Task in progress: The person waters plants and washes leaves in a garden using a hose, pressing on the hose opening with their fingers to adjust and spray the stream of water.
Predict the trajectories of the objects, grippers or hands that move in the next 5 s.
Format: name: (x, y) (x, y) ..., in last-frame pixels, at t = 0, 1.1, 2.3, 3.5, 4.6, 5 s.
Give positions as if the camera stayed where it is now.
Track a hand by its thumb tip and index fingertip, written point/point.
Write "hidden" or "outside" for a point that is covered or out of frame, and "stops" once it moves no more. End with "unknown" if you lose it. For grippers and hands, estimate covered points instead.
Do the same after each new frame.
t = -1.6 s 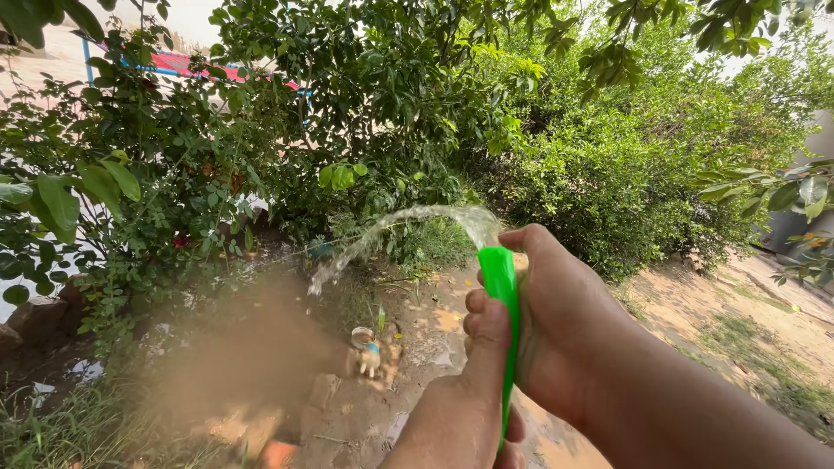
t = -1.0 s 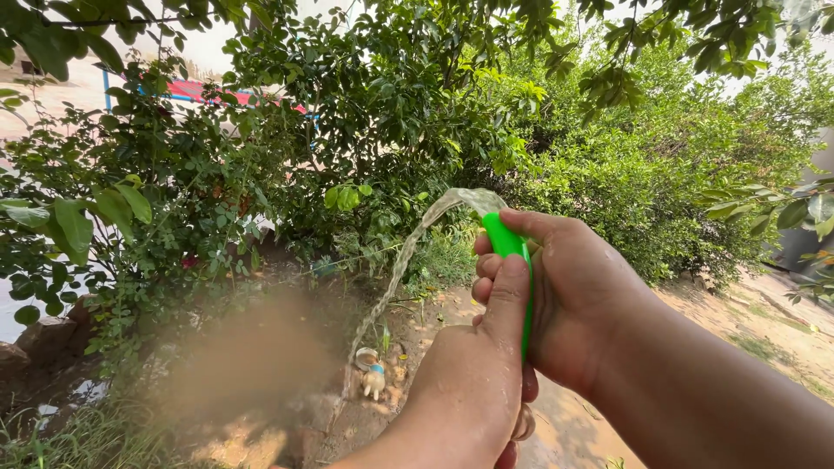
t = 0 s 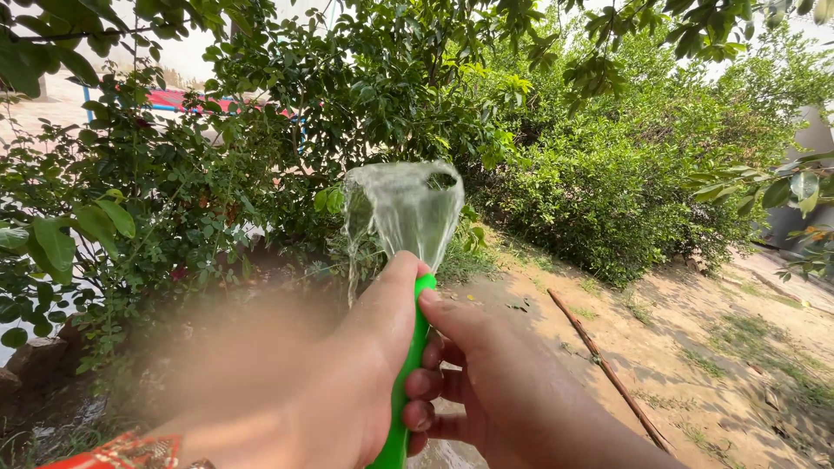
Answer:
green garden hose: (409, 358) (450, 396) (487, 395) (467, 378) (425, 450) outside
left hand: (406, 264)/(388, 345) (471, 321)/(484, 405) (501, 310)/(484, 395) (504, 312)/(507, 404) (477, 297)/(466, 413) (475, 330)/(449, 442)
right hand: (434, 299)/(436, 353) (461, 334)/(465, 389) (507, 346)/(501, 392) (484, 326)/(478, 376) (471, 350)/(459, 400) (471, 366)/(465, 400)

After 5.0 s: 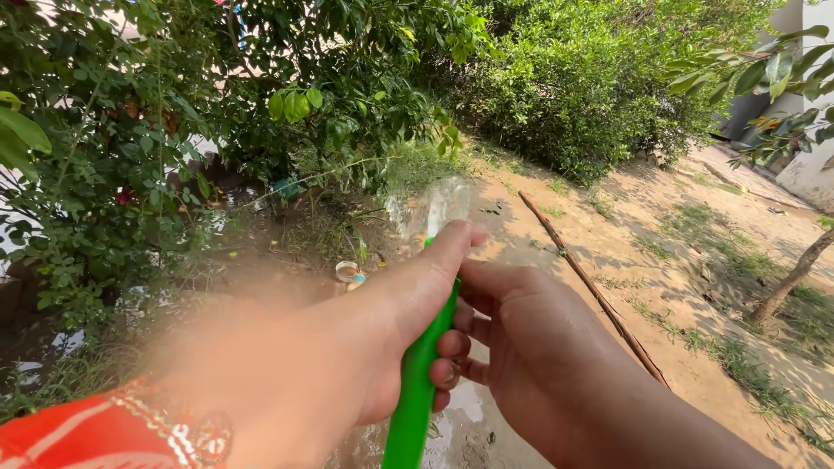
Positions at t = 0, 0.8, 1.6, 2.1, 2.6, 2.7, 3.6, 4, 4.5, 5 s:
green garden hose: (421, 358) (426, 317) (454, 303) (466, 314) (447, 328) (445, 333) (434, 254) (420, 216) (402, 228) (345, 265)
left hand: (469, 215)/(446, 328) (434, 244)/(465, 284) (479, 181)/(499, 226) (480, 196)/(503, 230) (454, 209)/(476, 263) (451, 209)/(473, 264) (422, 202)/(443, 265) (409, 167)/(434, 230) (392, 183)/(415, 241) (323, 211)/(354, 272)
right hand: (460, 261)/(455, 293) (448, 222)/(428, 238) (482, 155)/(463, 185) (473, 181)/(451, 206) (449, 202)/(424, 225) (447, 202)/(424, 227) (420, 191)/(411, 227) (412, 157)/(408, 192) (393, 163)/(385, 198) (332, 199)/(308, 231)

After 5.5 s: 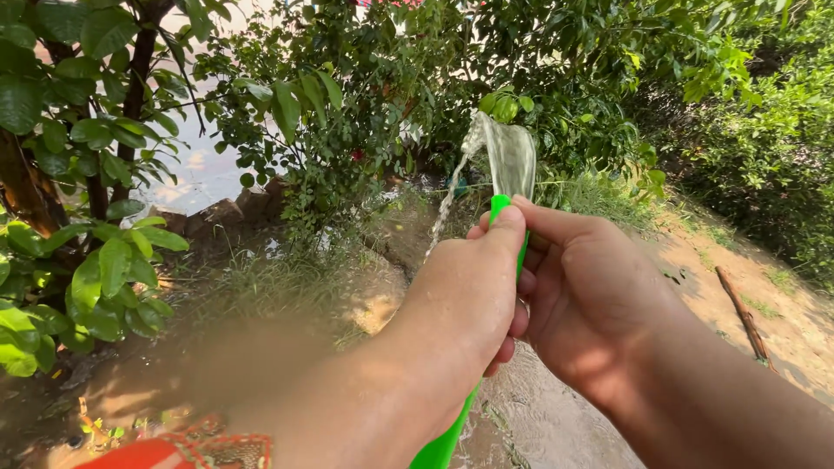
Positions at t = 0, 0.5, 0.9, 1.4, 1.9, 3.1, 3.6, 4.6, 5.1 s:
green garden hose: (519, 267) (464, 248) (432, 248) (378, 188) (61, 237) (24, 262) outside outside outside
left hand: (509, 214)/(523, 287) (453, 191)/(473, 274) (415, 192)/(437, 277) (361, 138)/(402, 217) (1, 141)/(94, 253) outside/(39, 208) outside/(26, 195) outside outside/(18, 249)
right hand: (520, 196)/(491, 221) (463, 193)/(438, 208) (427, 195)/(403, 213) (369, 135)/(352, 168) (25, 164)/(30, 224) (18, 161)/(19, 219) outside/(37, 135) outside (89, 142)/(89, 136)

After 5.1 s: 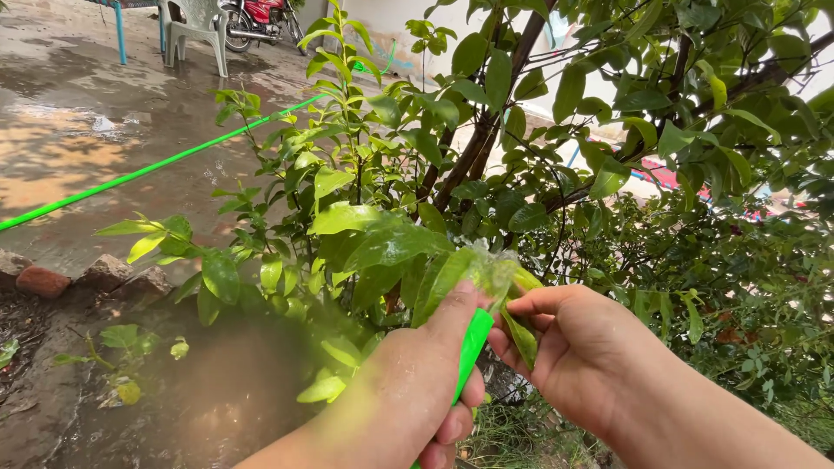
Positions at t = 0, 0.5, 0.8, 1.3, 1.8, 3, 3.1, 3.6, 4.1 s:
green garden hose: (469, 352) (493, 387) (473, 400) (413, 448) (397, 466) (460, 458) (486, 467) outside outside
left hand: (465, 288)/(468, 395) (499, 314)/(487, 426) (479, 321)/(484, 435) (415, 332)/(437, 435) (400, 333)/(424, 429) (449, 308)/(454, 371) (474, 303)/(489, 358) (527, 308)/(554, 355) (616, 360)/(658, 416)
right hand: (515, 302)/(516, 297) (543, 284)/(516, 283) (522, 335)/(514, 327) (499, 397)/(472, 385) (476, 375)/(481, 379) (471, 339)/(430, 391) (490, 354)/(446, 390) (583, 398)/(568, 439) outside

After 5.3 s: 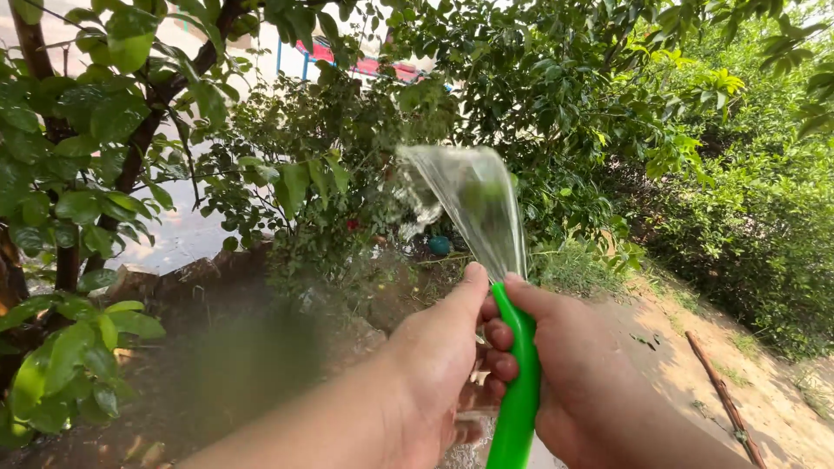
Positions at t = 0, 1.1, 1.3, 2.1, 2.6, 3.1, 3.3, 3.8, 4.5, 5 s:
green garden hose: (520, 371) (576, 336) (591, 357) outside (628, 438) (569, 399) (556, 387) (538, 376) (521, 369) (519, 362)
left hand: (481, 284)/(500, 347) (578, 211)/(587, 264) (591, 226)/(602, 291) (643, 337)/(689, 444) (614, 319)/(651, 426) (550, 298)/(601, 377) (538, 290)/(585, 356) (524, 280)/(564, 356) (515, 277)/(539, 357) (511, 269)/(530, 329)
right hand: (508, 282)/(489, 312) (573, 203)/(550, 244) (587, 228)/(563, 262) (679, 349)/(641, 407) (647, 319)/(613, 374) (566, 294)/(544, 331) (554, 287)/(533, 319) (538, 279)/(519, 316) (521, 278)/(504, 314) (515, 266)/(493, 298)

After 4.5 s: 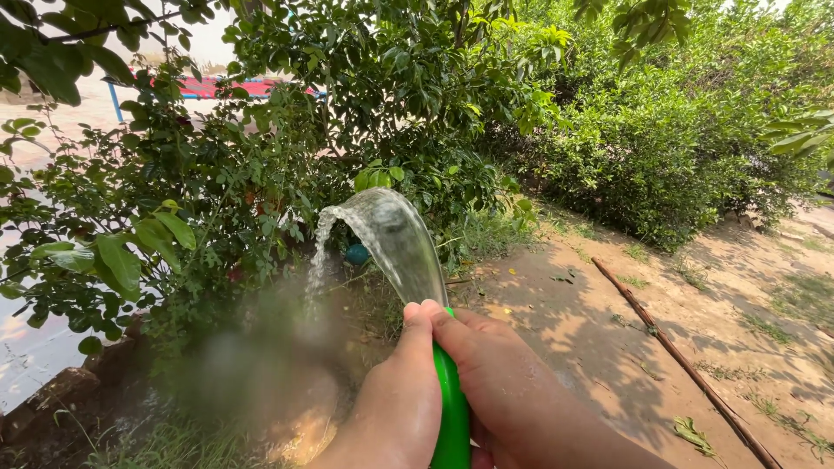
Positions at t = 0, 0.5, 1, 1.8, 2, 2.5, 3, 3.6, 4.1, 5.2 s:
green garden hose: (451, 391) (448, 383) (439, 395) (470, 385) (470, 382) (462, 374) (463, 393) (468, 423) (472, 447) outside
left hand: (417, 296)/(468, 364) (411, 289)/(452, 336) (398, 304)/(432, 349) (432, 292)/(456, 338) (432, 285)/(469, 333) (419, 295)/(445, 342) (424, 280)/(477, 334) (421, 287)/(487, 346) (459, 300)/(501, 364) (508, 339)/(514, 394)
right hand: (421, 299)/(417, 340) (411, 289)/(400, 328) (405, 306)/(401, 352) (437, 288)/(420, 322) (435, 286)/(424, 325) (432, 283)/(412, 322) (432, 286)/(428, 326) (434, 310)/(422, 341) (445, 318)/(435, 349) (500, 361)/(478, 384)

